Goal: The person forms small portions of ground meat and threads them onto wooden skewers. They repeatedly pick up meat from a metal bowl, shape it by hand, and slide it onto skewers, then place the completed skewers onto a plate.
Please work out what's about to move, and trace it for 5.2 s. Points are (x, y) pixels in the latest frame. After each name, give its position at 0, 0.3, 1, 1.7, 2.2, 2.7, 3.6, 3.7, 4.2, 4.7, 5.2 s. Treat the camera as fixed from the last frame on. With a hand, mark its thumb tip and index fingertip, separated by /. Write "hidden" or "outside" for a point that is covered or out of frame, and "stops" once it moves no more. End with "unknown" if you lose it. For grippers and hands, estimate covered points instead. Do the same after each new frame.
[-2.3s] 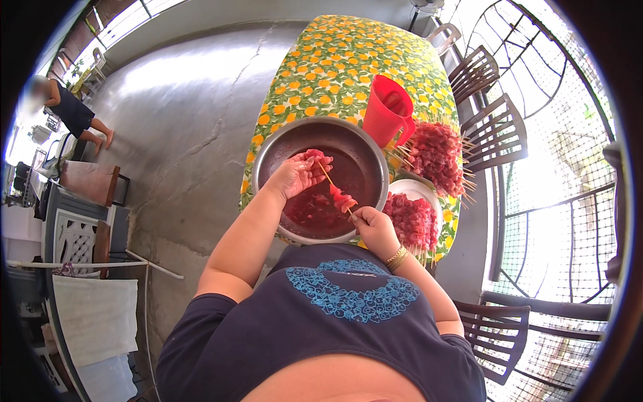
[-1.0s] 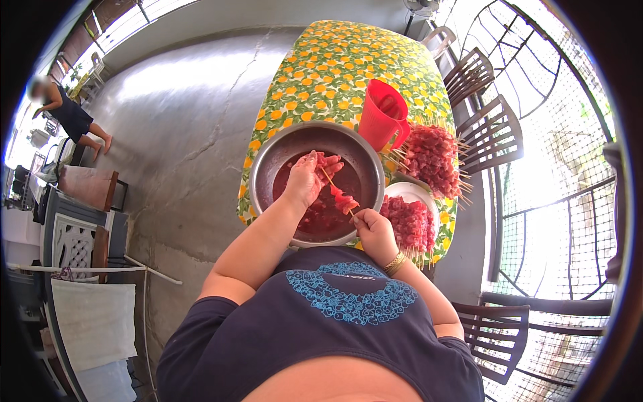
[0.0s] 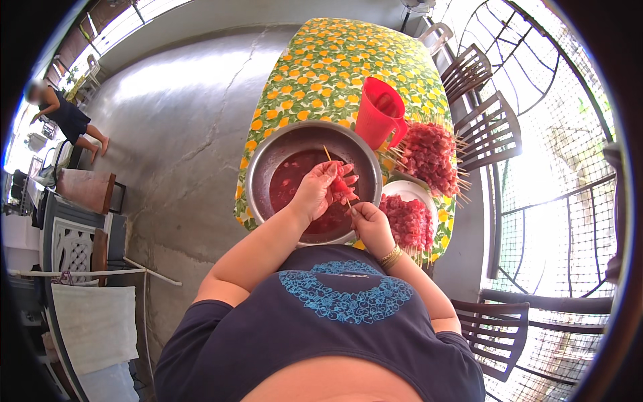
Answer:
wooden skewer with meat: (340, 186) (344, 182) (366, 182) (346, 183) (342, 181) (332, 188) (334, 190) (334, 190) (345, 190) (342, 190) (336, 192)
piece of red meat: (333, 171) (336, 166) (362, 171) (338, 167) (337, 169) (324, 177) (326, 177) (326, 177) hidden hidden hidden
piece of red meat: hidden hidden hidden (320, 199) (312, 166) (312, 158) (314, 154) (317, 157) (329, 166) (331, 168) (327, 172)
left hand: (334, 166)/(339, 165) (338, 168)/(340, 164) (352, 200)/(352, 195) (317, 206)/(322, 205) (312, 164)/(315, 163) (304, 149)/(313, 151) (307, 146)/(317, 150) (309, 147)/(318, 151) (318, 147)/(329, 153) (324, 151)/(334, 160) (312, 144)/(328, 149)
right hand: (352, 210)/(347, 213) (355, 209)/(351, 211) (376, 210)/(372, 213) (360, 205)/(356, 208) (357, 210)/(355, 212) (351, 214)/(349, 214) (351, 216)/(350, 216) (352, 216)/(350, 216) (360, 213)/(358, 215) (359, 213)/(356, 217) (354, 219)/(350, 222)

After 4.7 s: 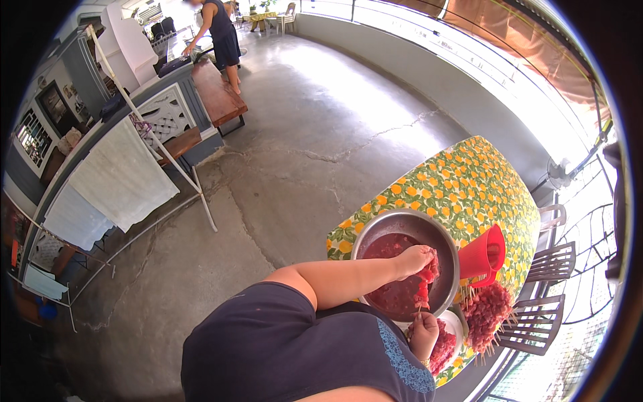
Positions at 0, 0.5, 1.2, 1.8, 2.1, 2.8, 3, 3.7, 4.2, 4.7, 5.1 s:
wooden skewer with meat: (423, 288) (421, 287) (417, 288) (422, 282) (425, 282) (425, 285) (426, 285) (424, 284) (437, 294) (439, 296) (429, 286)
piece of red meat: (429, 268) (427, 269) (427, 273) (430, 267) (435, 269) (434, 267) (435, 266) (430, 271) (442, 282) (444, 284) (433, 273)
piece of red meat: hidden hidden hidden hidden hidden hidden hidden hidden hidden (391, 287) (407, 252)
left hand: (435, 253)/(436, 264) (435, 242)/(440, 254) (430, 257)/(433, 268) (435, 248)/(438, 262) (439, 255)/(441, 265) (438, 271)/(439, 268) (440, 269)/(441, 267) (436, 256)/(437, 267) (421, 278)/(424, 276) (386, 286)/(391, 290) (411, 251)/(416, 246)

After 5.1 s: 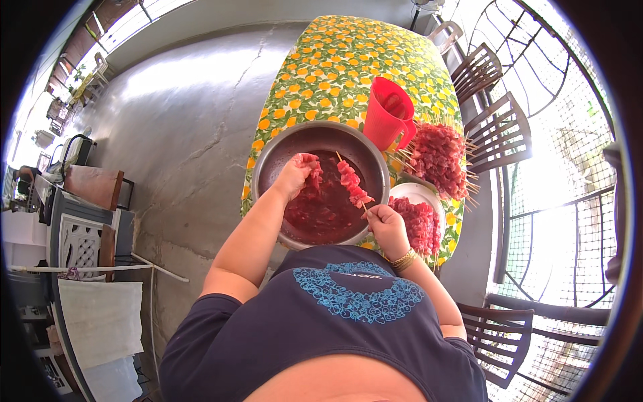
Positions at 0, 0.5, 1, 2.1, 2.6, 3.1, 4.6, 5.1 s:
piece of red meat: (346, 171) (343, 172) (333, 177) hidden hidden hidden hidden hidden
piece of red meat: (312, 170) (312, 163) (316, 156) (334, 156) (333, 155) (332, 151) (338, 147) (347, 151)
left hand: (314, 167)/(316, 158) (313, 159)/(316, 155) (314, 147)/(319, 147) (331, 149)/(338, 146) (324, 141)/(333, 145) (332, 145)/(340, 145) (337, 139)/(344, 138) (343, 144)/(351, 149)

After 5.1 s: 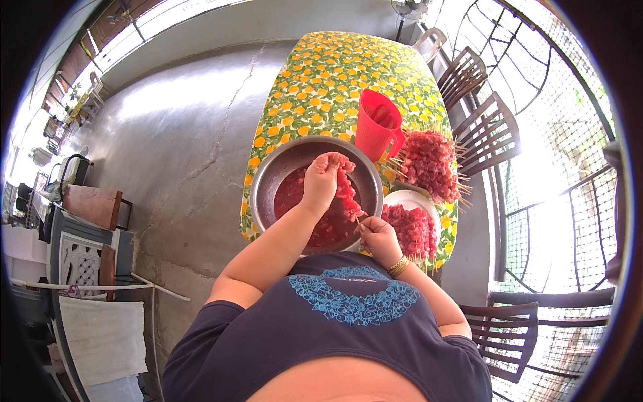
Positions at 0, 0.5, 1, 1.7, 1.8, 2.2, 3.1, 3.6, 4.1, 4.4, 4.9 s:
wooden skewer with meat: (346, 193) (345, 194) (342, 189) (334, 197) (336, 199) (343, 203) (415, 235) hidden hidden hidden hidden
piece of red meat: (340, 163) (338, 168) (332, 164) (324, 172) (328, 174) (338, 179) hidden hidden hidden hidden hidden
left hand: (335, 156)/(343, 161) (333, 158)/(341, 162) (330, 159)/(338, 156) (317, 159)/(324, 162) (320, 160)/(326, 165) (333, 165)/(338, 169) (316, 181)/(308, 166) (338, 236)/(345, 233) (311, 212)/(310, 207) (305, 206)/(305, 198) (327, 220)/(329, 214)
right hand: (359, 226)/(357, 231) (360, 225)/(358, 230) (357, 227)/(357, 223) (354, 234)/(355, 233) (356, 237)/(356, 236) (359, 242)/(360, 240) (399, 263)/(404, 265) (395, 140)/(399, 144) (382, 104)/(382, 106) (389, 94)/(394, 98) (453, 168)/(452, 174)

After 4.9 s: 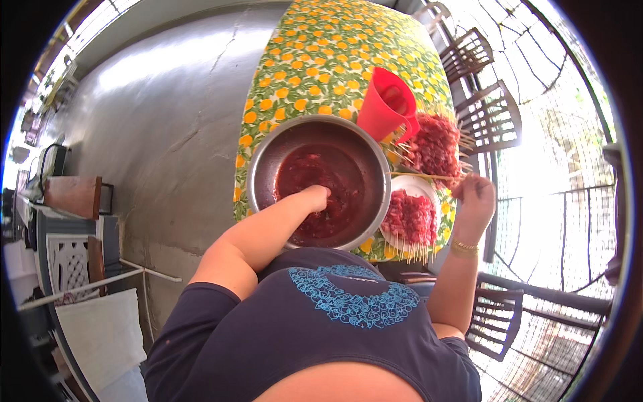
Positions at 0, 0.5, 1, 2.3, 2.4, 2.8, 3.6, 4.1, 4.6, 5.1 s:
wooden skewer: (427, 176) (382, 226) (393, 204) (340, 194) (332, 195) (322, 191) (322, 195) stops
piece of red meat: hidden hidden hidden (306, 175) (307, 173) (316, 160) (322, 162) (321, 163) (320, 160) (320, 166)
left hand: (326, 201)/(327, 195) (316, 188)/(319, 184) (302, 213)/(312, 210) (315, 160)/(313, 172) (312, 154)/(315, 168) (311, 149)/(321, 155) (319, 149)/(325, 153) (318, 148)/(322, 151) (313, 144)/(326, 151) (322, 148)/(331, 157)
right hand: (472, 173)/(469, 178) (392, 256)/(393, 246) (378, 240)/(372, 234) (340, 232)/(338, 227) (337, 231)/(336, 226) (332, 226)/(334, 222) stops

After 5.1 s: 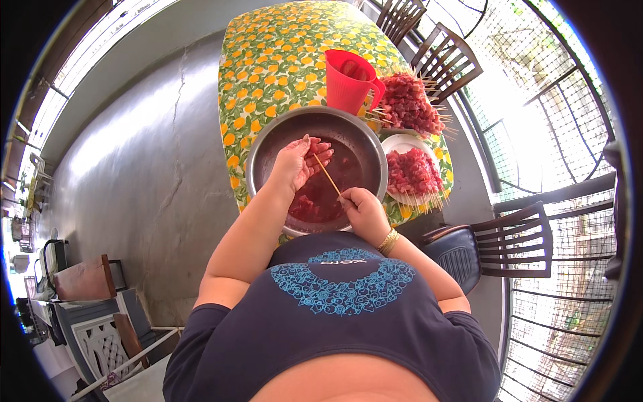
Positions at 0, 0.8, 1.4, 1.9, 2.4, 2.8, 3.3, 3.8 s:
wooden skewer: (328, 176) (363, 171) (368, 170) (420, 149) (353, 172) stops
piece of red meat: (311, 153) (365, 176) (370, 175) (420, 151) (356, 175) stops
piece of red meat: hidden hidden hidden hidden (311, 163) (309, 154) (307, 155) (312, 145)
left hand: (307, 136)/(318, 142) (316, 148)/(312, 141) (339, 201)/(350, 197) (305, 195)/(310, 191) (308, 154)/(310, 151) (314, 154)/(314, 149) (302, 146)/(306, 144) (308, 141)/(312, 139)
right hand: (343, 199)/(344, 198) (372, 205)/(371, 199) (380, 204)/(379, 197) (420, 173)/(417, 167) (377, 198)/(374, 195) (379, 197)/(375, 192) stops

